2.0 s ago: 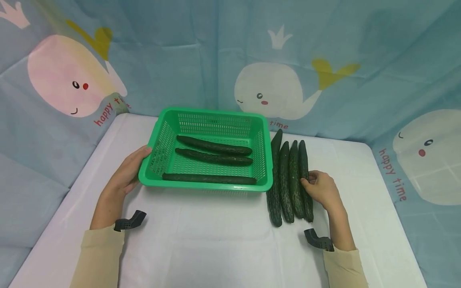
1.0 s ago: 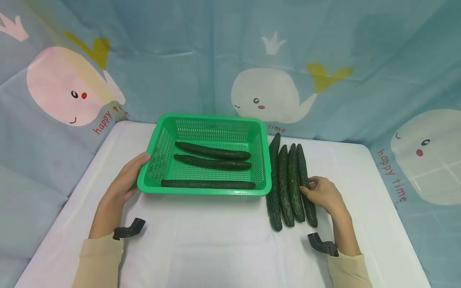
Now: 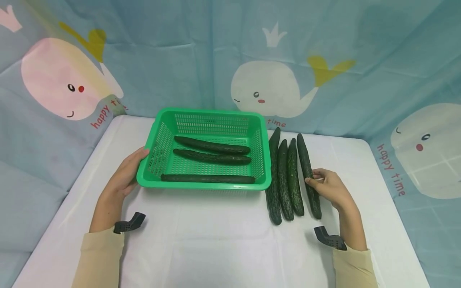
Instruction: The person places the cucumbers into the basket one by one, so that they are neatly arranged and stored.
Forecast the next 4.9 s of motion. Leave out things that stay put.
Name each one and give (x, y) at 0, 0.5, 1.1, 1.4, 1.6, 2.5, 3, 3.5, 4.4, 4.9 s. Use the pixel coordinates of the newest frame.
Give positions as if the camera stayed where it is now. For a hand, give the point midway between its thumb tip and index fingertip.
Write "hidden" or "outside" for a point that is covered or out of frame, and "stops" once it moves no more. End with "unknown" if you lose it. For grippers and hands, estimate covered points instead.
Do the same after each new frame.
dark green cucumber: (308, 176) (307, 165) (292, 156) (276, 149) (265, 145) (220, 147) (209, 156) (208, 171) (211, 167) (211, 167)
right hand: (306, 176) (305, 167) (293, 163) (280, 160) (270, 155) (232, 153) (219, 158) (209, 159) (248, 149) (264, 154)

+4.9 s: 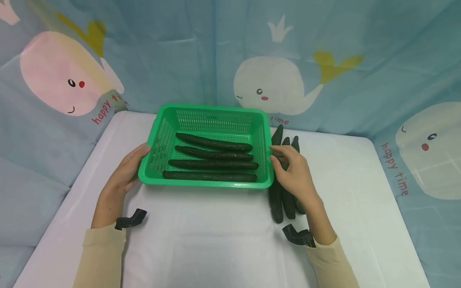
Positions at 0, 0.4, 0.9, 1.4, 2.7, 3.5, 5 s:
dark green cucumber: (296, 146) (296, 146) (296, 146) (296, 146) (297, 176) (297, 176) (301, 170)
right hand: (267, 153) (282, 153) (294, 158) (294, 164) (295, 168) (294, 166) (299, 167)

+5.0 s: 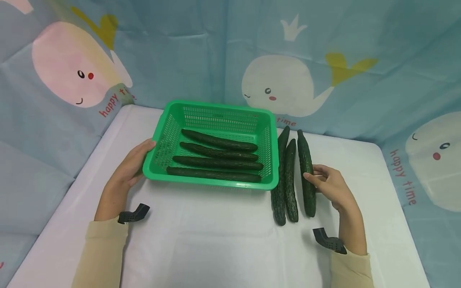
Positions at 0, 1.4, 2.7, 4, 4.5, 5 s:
dark green cucumber: (307, 173) (261, 129) (217, 126) (220, 131) stops
right hand: (305, 170) (268, 139) (223, 127) (254, 131) (267, 136) (283, 144)

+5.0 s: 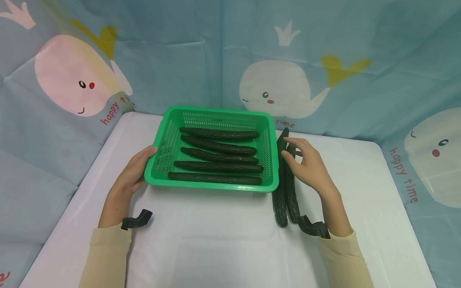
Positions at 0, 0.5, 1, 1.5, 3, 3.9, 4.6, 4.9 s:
dark green cucumber: (290, 183) (290, 183) (290, 183) (290, 182) (296, 185) (299, 185) (306, 184) (308, 185)
right hand: (281, 146) (288, 157) (293, 162) (289, 166) (291, 170) (297, 176) (303, 174) (302, 175)

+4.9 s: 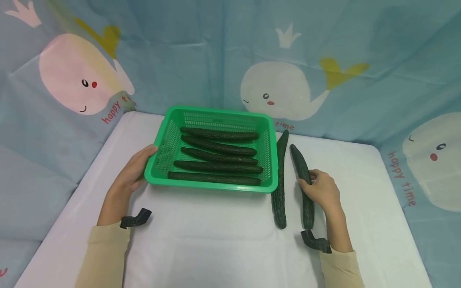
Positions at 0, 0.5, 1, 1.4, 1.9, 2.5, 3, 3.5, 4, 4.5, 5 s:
dark green cucumber: (306, 186) (309, 177) (305, 163) (288, 146) (261, 132) (222, 135) (212, 150) (216, 170) stops
right hand: (301, 177) (307, 171) (300, 161) (285, 149) (260, 137) (222, 138) (210, 150) (207, 151) (226, 149) (241, 148) (255, 150)

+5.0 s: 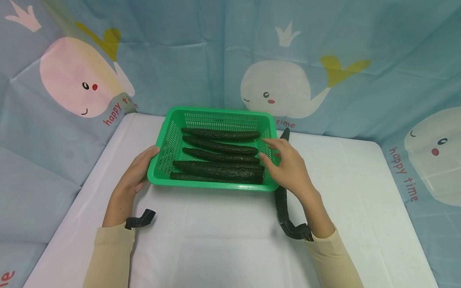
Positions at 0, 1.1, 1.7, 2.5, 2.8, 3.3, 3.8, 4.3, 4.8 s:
long dark green cucumber: (281, 192) (281, 192) (281, 192) (284, 176) (284, 176) (289, 178) (299, 179) stops
right hand: (257, 148) (282, 151) (283, 155) (277, 167) (278, 168) (287, 165) (297, 166) (293, 172) (294, 170)

